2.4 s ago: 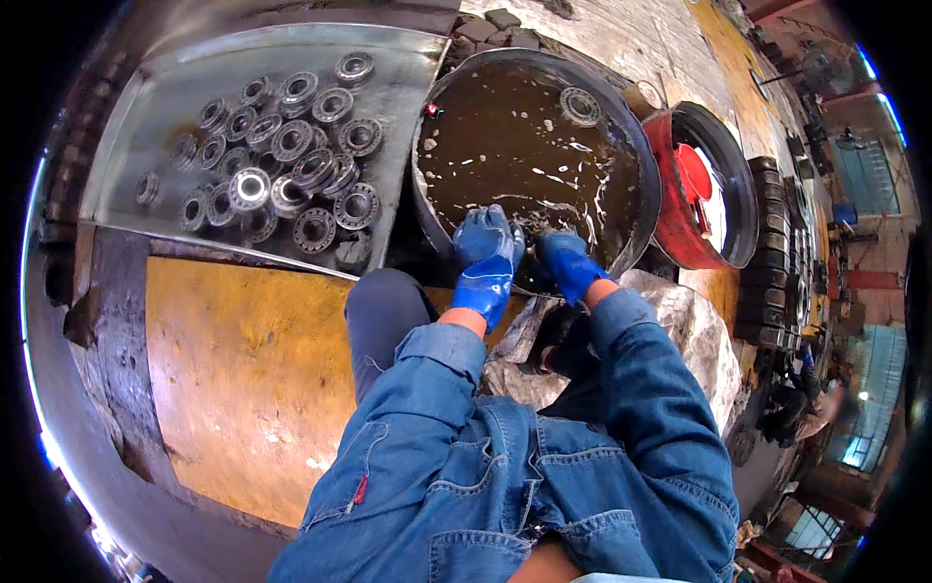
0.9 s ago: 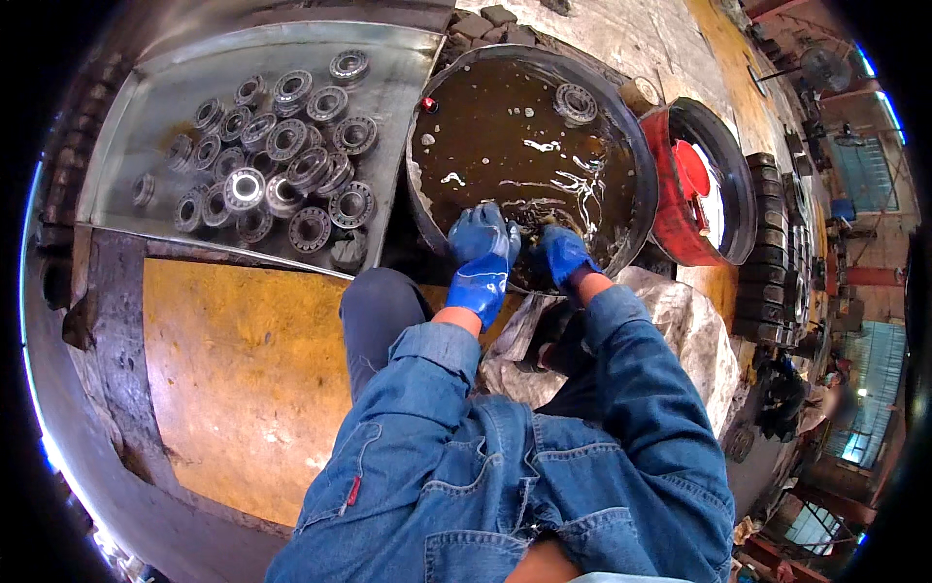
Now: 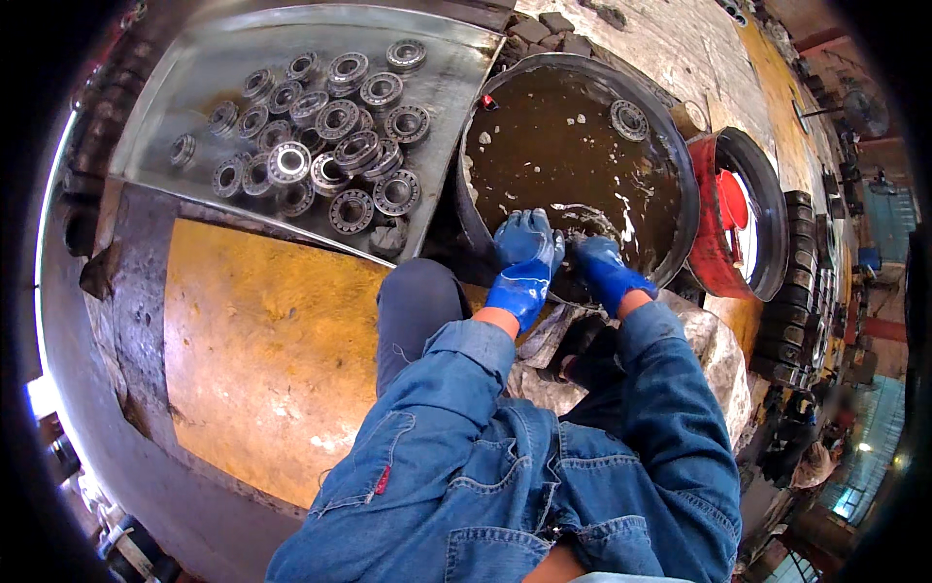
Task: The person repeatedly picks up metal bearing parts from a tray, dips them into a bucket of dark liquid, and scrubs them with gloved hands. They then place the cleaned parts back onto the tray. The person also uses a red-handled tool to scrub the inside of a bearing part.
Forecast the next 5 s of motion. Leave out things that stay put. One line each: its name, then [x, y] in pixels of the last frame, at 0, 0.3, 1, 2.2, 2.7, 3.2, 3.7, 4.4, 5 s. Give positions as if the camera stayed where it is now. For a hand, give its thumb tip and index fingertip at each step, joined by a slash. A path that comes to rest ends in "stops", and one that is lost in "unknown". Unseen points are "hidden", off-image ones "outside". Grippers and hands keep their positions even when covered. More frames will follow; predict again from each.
steel roller bearing: [568, 240] [562, 246] [564, 254] [567, 253] [578, 247] [579, 255] [572, 246] hidden hidden

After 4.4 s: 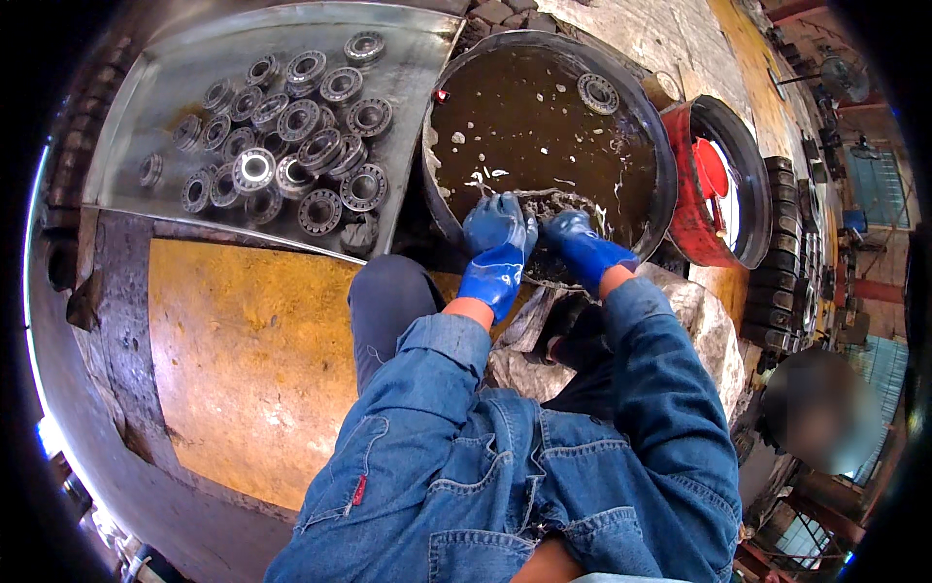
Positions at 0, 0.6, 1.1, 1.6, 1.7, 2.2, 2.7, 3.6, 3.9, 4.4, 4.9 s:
left hand: [514, 219]/[496, 205] [521, 217]/[504, 203] [519, 217]/[501, 197] [545, 215]/[527, 193] [510, 221]/[492, 202] [515, 219]/[496, 201] [511, 220]/[494, 207] [518, 218]/[500, 202] [514, 219]/[497, 205] stops
right hand: [535, 237]/[543, 233] [546, 247]/[548, 236] [542, 245]/[546, 241] [565, 241]/[572, 236] [535, 244]/[540, 241] [537, 245]/[540, 244] [539, 256]/[537, 244] [540, 251]/[539, 238] [530, 244]/[539, 239] [538, 244]/[542, 237] [527, 238]/[535, 238]

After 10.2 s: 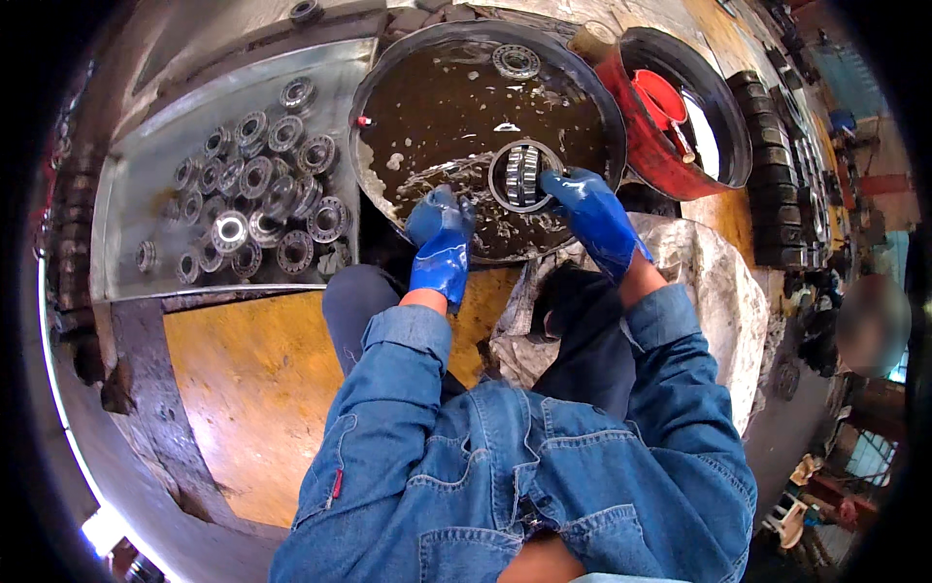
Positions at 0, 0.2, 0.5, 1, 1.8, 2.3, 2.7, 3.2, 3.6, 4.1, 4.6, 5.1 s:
steel roller bearing: [524, 176] [520, 177] [519, 171] [519, 167] [507, 204] [529, 209] [534, 220] [541, 218] [519, 209] [519, 206] [525, 208] [526, 196]
left hand: [459, 204]/[442, 195] [452, 203]/[435, 194] [448, 206]/[432, 196] [439, 188]/[435, 187] [461, 145]/[462, 144] [454, 128]/[454, 132] [444, 132]/[445, 136] [447, 131]/[451, 134] [433, 141]/[438, 144] [440, 135]/[445, 136] [433, 136]/[442, 135] [454, 135]/[455, 139]
right hand: [543, 185]/[535, 189] [548, 184]/[531, 186] [548, 182]/[529, 185] [545, 181]/[524, 182] [504, 220]/[517, 218] [522, 223]/[523, 214] [523, 219]/[526, 220] [526, 227]/[527, 211] [518, 221]/[528, 215] [520, 218]/[528, 209] stops

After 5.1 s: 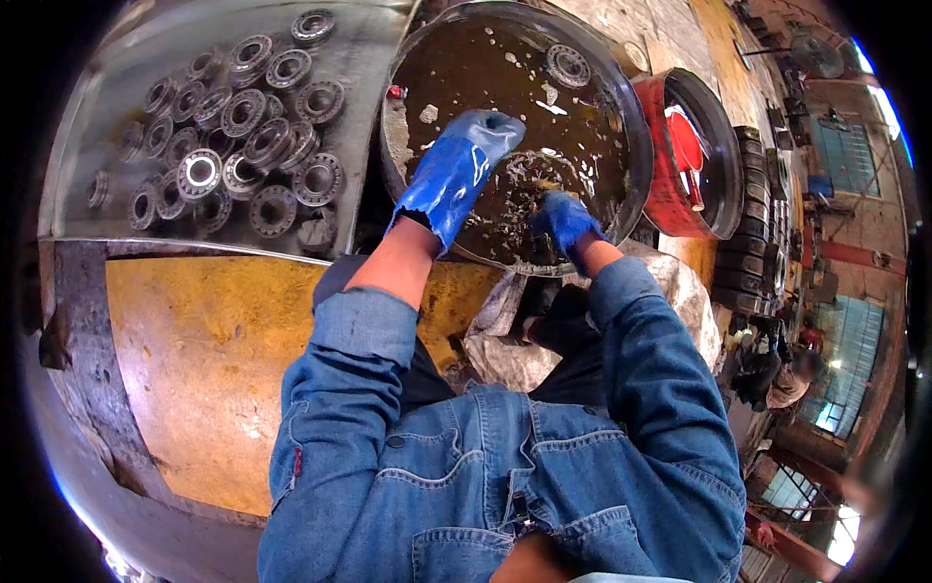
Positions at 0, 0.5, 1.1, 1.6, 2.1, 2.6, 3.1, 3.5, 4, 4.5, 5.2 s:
steel roller bearing: [543, 200] [533, 207] [546, 187] [536, 191] [495, 99] [432, 72] [442, 84] [483, 125] [490, 147] [484, 150] [461, 147]
brush with red-tipped handle: [396, 93] [396, 93] [396, 93] [396, 93] [396, 93] [473, 117] [542, 147] [614, 160] [583, 182] [591, 169] [572, 182]
left hand: [523, 128]/[514, 130] [513, 136]/[503, 130] [529, 176]/[510, 183] [512, 186]/[504, 185] [483, 119]/[487, 122] [421, 112]/[424, 93] [435, 99]/[447, 95] [475, 132]/[472, 139] [479, 153]/[463, 156] [475, 149]/[465, 150] [451, 148]/[432, 144]
right hand: [533, 216]/[540, 212] [529, 219]/[537, 213] [578, 198]/[557, 195] [584, 197]/[553, 187] [527, 175]/[529, 165] [419, 156]/[411, 136] [548, 139]/[542, 135] [609, 162]/[605, 144] [566, 172]/[557, 176] [571, 156]/[560, 151] [549, 173]/[550, 176]

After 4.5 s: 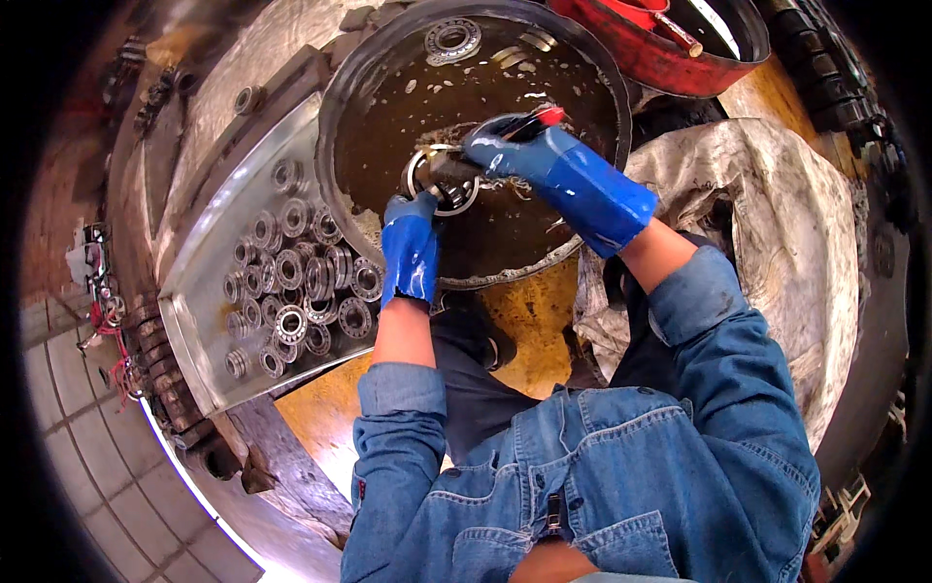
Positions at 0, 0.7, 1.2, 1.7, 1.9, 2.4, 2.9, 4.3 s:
steel roller bearing: [443, 181] [432, 189] [439, 182] [414, 182] [421, 184] [426, 177] [396, 185] [388, 201]
brush with red-tipped handle: [495, 143] [535, 142] [494, 155] [527, 159] [496, 141] [534, 142] [512, 117] [507, 115]
left hand: [431, 190]/[432, 192] [421, 200]/[411, 205] [428, 189]/[434, 190] [425, 211]/[421, 197] [429, 219]/[425, 201] [412, 194]/[426, 186] [419, 183]/[436, 175] [419, 201]/[420, 211]
right hand: [474, 146]/[470, 146] [513, 149]/[525, 146] [476, 150]/[479, 158] [511, 173]/[527, 164] [482, 153]/[479, 147] [521, 145]/[536, 143] [504, 120]/[490, 116] [487, 111]/[478, 118]

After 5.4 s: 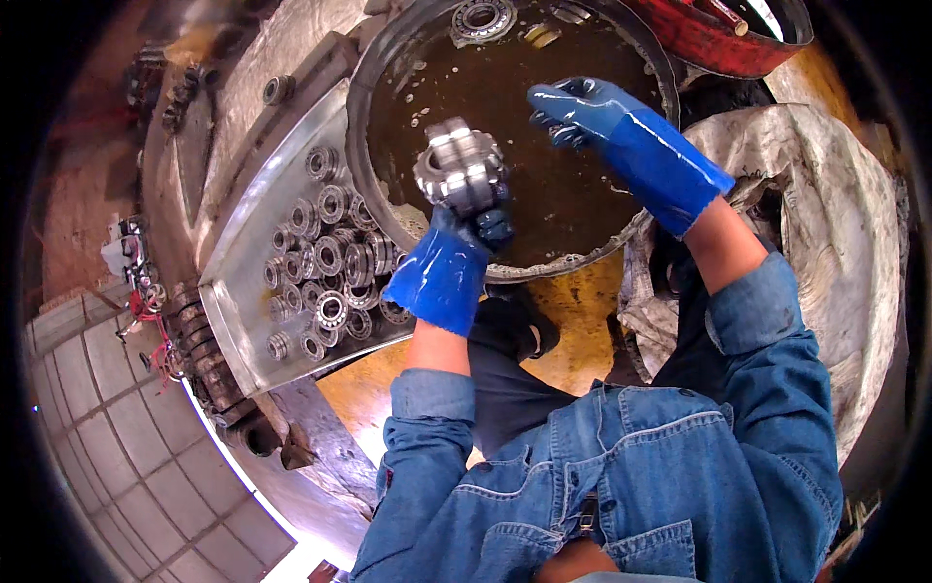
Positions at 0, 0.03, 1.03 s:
steel roller bearing: [460, 168] [466, 165] [504, 165]
left hand: [477, 173]/[496, 165] [483, 174]/[500, 167] [483, 176]/[474, 177]
right hand: [539, 96]/[539, 105] [540, 98]/[533, 109] [530, 146]/[518, 132]

